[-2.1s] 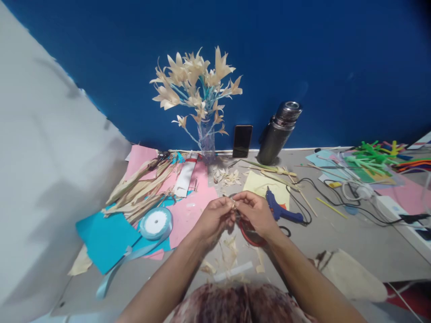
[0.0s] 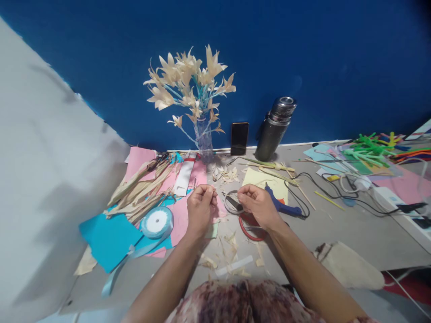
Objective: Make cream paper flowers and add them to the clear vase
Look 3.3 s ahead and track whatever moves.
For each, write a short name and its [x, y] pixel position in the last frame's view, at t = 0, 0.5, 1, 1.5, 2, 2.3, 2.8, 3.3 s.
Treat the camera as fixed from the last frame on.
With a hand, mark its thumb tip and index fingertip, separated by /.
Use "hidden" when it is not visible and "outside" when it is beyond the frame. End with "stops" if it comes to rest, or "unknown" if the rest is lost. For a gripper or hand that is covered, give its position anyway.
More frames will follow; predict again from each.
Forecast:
coil of thin metal wire: [234, 203] [234, 203] [234, 203] [235, 205] [235, 205] [235, 206] [239, 212] [235, 205]
left hand: [215, 187]/[214, 194] [211, 187]/[212, 193] [227, 198]/[231, 197] [233, 198]/[229, 206] [235, 204]/[231, 204] [238, 204]/[235, 203] [234, 200]/[233, 208] [238, 201]/[235, 209]
right hand: [237, 195]/[239, 196] [238, 193]/[241, 197] [238, 195]/[239, 197] [238, 197]/[237, 200] [234, 202]/[237, 204] [234, 203]/[240, 202] [235, 206]/[235, 202] [238, 200]/[235, 203]

